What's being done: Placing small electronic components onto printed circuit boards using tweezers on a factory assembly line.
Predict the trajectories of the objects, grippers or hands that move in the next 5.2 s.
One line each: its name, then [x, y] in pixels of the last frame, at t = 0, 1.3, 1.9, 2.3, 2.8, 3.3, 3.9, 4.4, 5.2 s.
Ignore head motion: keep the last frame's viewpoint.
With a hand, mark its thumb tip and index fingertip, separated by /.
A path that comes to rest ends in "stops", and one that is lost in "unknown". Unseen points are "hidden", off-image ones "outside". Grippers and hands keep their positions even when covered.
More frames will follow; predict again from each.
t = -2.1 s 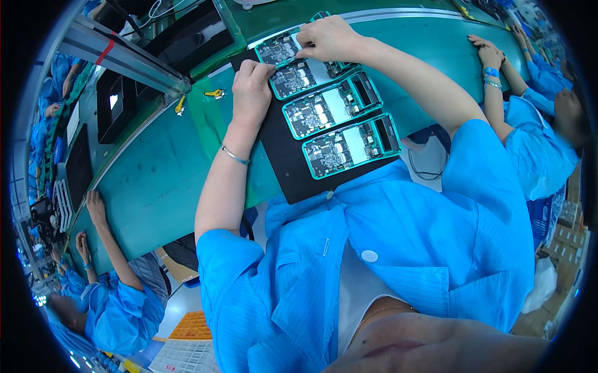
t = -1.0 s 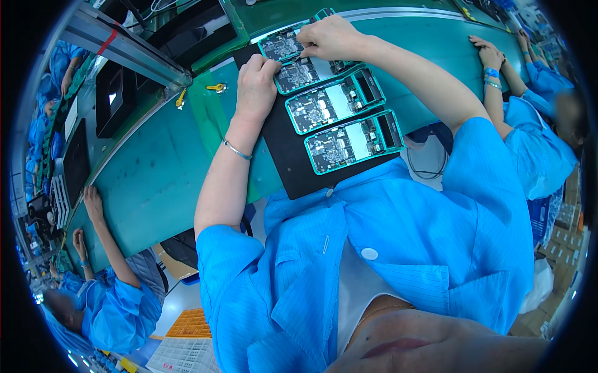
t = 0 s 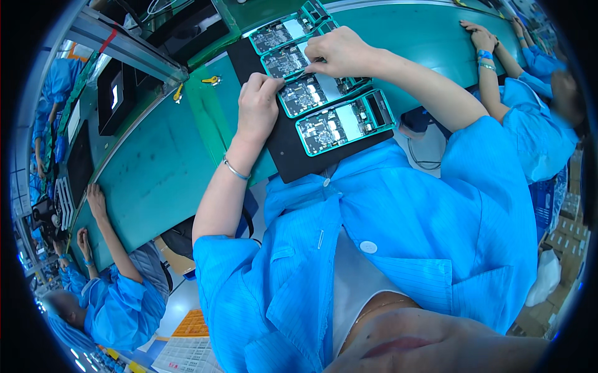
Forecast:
metal tweezers: [298, 75] [302, 78] [302, 78] [301, 78] [301, 79] [320, 108] stops
left hand: [278, 87]/[281, 84] [277, 95]/[285, 89] [279, 95]/[285, 89] [278, 94]/[285, 88] [278, 95]/[288, 91] [293, 122]/[299, 117] [295, 130]/[305, 121] unknown
right hand: [309, 69]/[320, 60] [312, 75]/[319, 65] [312, 74]/[321, 64] [312, 75]/[322, 65] [312, 75]/[322, 66] [333, 107]/[341, 96] [332, 110]/[341, 99] stops

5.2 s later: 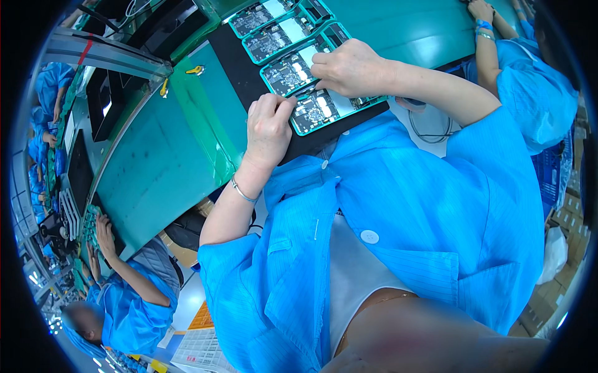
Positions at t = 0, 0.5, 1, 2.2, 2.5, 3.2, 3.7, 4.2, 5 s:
black tray of four teal circuit board housings: [296, 72] [296, 72] [296, 72] [296, 72] [301, 62] [308, 60] [378, 29] stops
metal tweezers: [309, 89] [309, 89] [308, 89] [302, 92] [374, 39] [228, 204] [177, 110] [186, 125] [175, 126]
small teal stick tool: hidden hidden hidden hidden [243, 87] hidden hidden [222, 155] hidden
left hand: [286, 111]/[293, 101] [285, 111]/[292, 102] [282, 110]/[292, 101] [275, 115]/[282, 109] [259, 127]/[244, 75] [277, 98]/[265, 56] [223, 137]/[223, 122] [219, 150]/[220, 138] unknown
right hand: [320, 87]/[324, 75] [320, 87]/[324, 76] [319, 86]/[322, 74] [315, 82]/[320, 72] [381, 41]/[388, 46] [228, 213]/[242, 205] [177, 115]/[193, 108] [185, 119]/[192, 112] outside

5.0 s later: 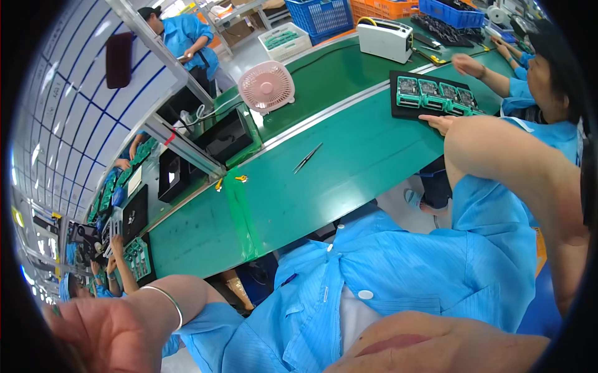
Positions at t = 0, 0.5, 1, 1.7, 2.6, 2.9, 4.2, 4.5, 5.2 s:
metal tweezers: [307, 159] [307, 159] [307, 159] [307, 159] [307, 159] [307, 159] [305, 169] [295, 170] [285, 145]
right hand: [501, 195]/[509, 117] [454, 111]/[455, 89] [424, 98]/[422, 89] [430, 80]/[429, 87] [446, 67]/[442, 68] [445, 67]/[441, 65] [311, 170]/[300, 158] [302, 170]/[304, 166] [290, 145]/[293, 145]

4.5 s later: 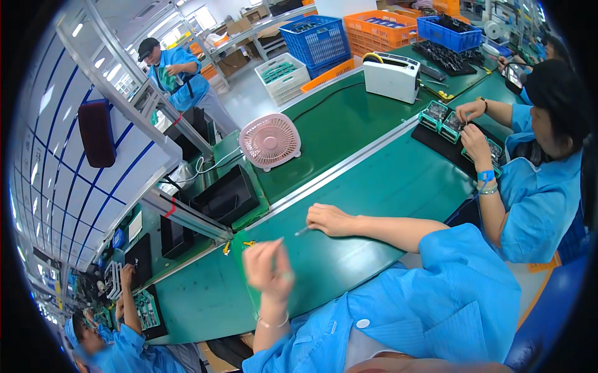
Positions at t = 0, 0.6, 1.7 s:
metal tweezers: [304, 230] [290, 203] [292, 203]
left hand: [281, 247]/[280, 240] [326, 220]/[328, 210] [325, 221]/[330, 205]
right hand: [311, 232]/[313, 227] [296, 206]/[299, 204] [291, 208]/[299, 210]

